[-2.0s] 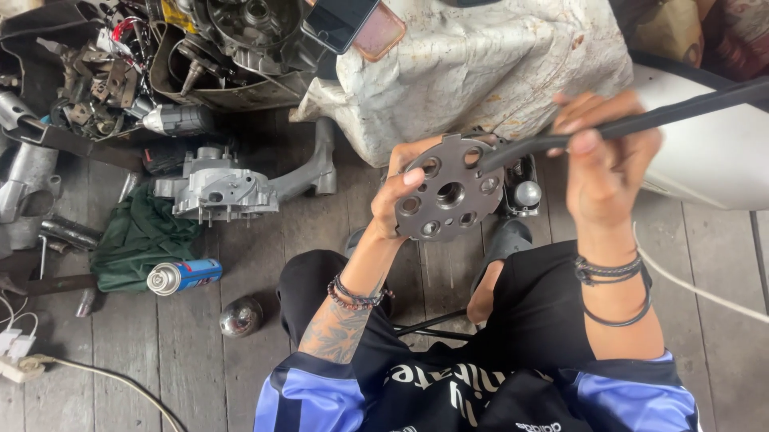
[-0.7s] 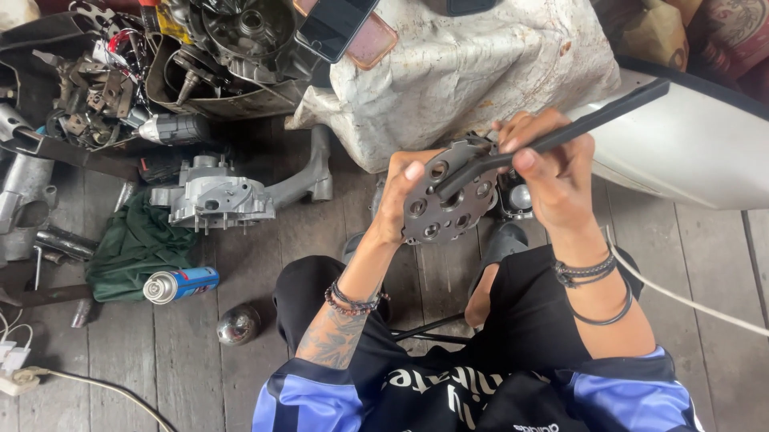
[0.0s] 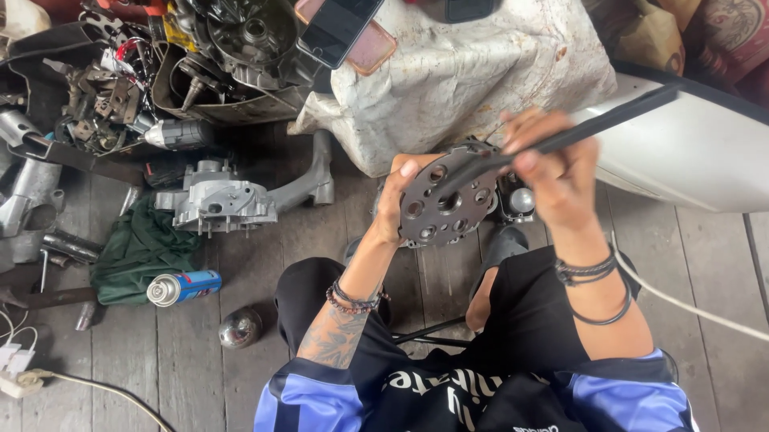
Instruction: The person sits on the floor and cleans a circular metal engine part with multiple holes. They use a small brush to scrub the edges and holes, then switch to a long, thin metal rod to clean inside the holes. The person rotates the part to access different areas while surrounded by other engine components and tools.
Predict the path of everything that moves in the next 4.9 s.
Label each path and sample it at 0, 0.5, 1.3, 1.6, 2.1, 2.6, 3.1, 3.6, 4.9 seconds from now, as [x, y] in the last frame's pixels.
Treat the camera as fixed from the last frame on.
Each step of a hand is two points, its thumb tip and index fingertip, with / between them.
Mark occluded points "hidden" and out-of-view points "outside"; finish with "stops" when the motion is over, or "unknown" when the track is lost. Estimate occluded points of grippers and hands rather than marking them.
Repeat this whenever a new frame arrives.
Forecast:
long dark bent rod: [558, 140] [592, 127] [587, 132] [582, 131] [554, 150] [574, 137] [572, 139] [542, 157] [542, 150]
left hand: [416, 172]/[442, 208] [417, 174]/[431, 209] [424, 167]/[420, 200] [426, 166]/[432, 198] [425, 172]/[448, 200] [456, 168]/[462, 205] [419, 152]/[461, 203] [421, 158]/[460, 201] [450, 172]/[471, 202]
right hand: [519, 150]/[510, 147] [552, 134]/[540, 133] [544, 145]/[538, 139] [542, 142]/[533, 139] [513, 163]/[507, 160] [541, 146]/[529, 140] [537, 147]/[532, 143] [512, 163]/[505, 156] [505, 170]/[497, 158]

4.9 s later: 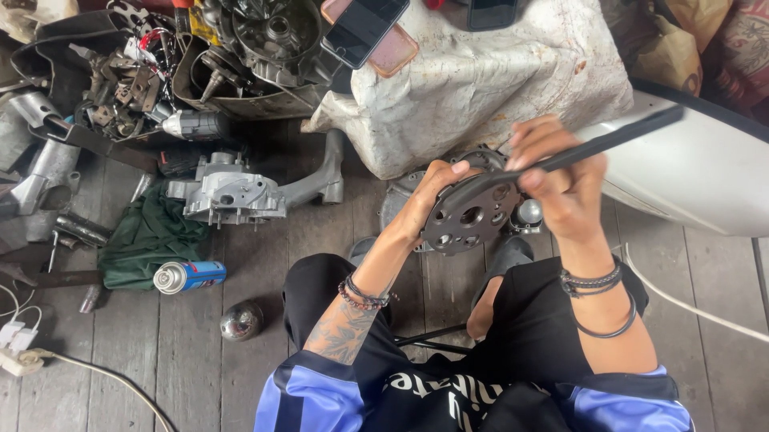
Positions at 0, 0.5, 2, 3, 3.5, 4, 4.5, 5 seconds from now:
round metal plate with holes: [470, 214] [469, 214] [471, 209] [436, 163] [422, 155] [428, 165] [443, 170] [441, 169]
long dark bent rod: [560, 160] [568, 148] [543, 153] [518, 171] [480, 182] [470, 179] stops
left hand: [465, 176]/[484, 208] [471, 167]/[482, 206] [471, 165]/[504, 187] [422, 151]/[424, 116] [425, 142]/[427, 97] [385, 138]/[421, 112] [417, 146]/[464, 122] [420, 148]/[458, 116]
right hand: [522, 176]/[514, 165] [522, 172]/[518, 163] [506, 171]/[509, 143] [566, 166]/[514, 161] [496, 196]/[489, 173] [491, 190]/[481, 177] [488, 181]/[478, 180] [465, 183]/[487, 185]

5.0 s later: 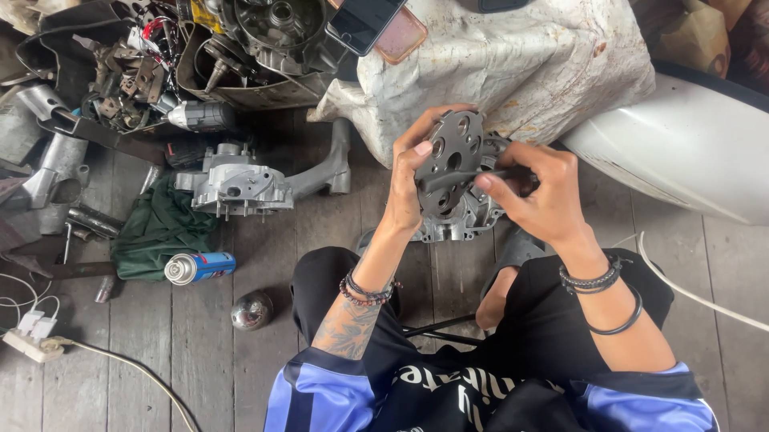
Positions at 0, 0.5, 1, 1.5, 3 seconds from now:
round metal plate with holes: [451, 162] [464, 166] [466, 169] [468, 172] [454, 182]
left hand: [429, 140]/[469, 105] [438, 145]/[495, 112] [445, 147]/[493, 115] [451, 149]/[499, 119] [473, 127]/[483, 127]
right hand: [476, 175]/[499, 177] [479, 166]/[502, 163] [470, 170]/[499, 172] [481, 165]/[508, 172] [466, 181]/[477, 181]

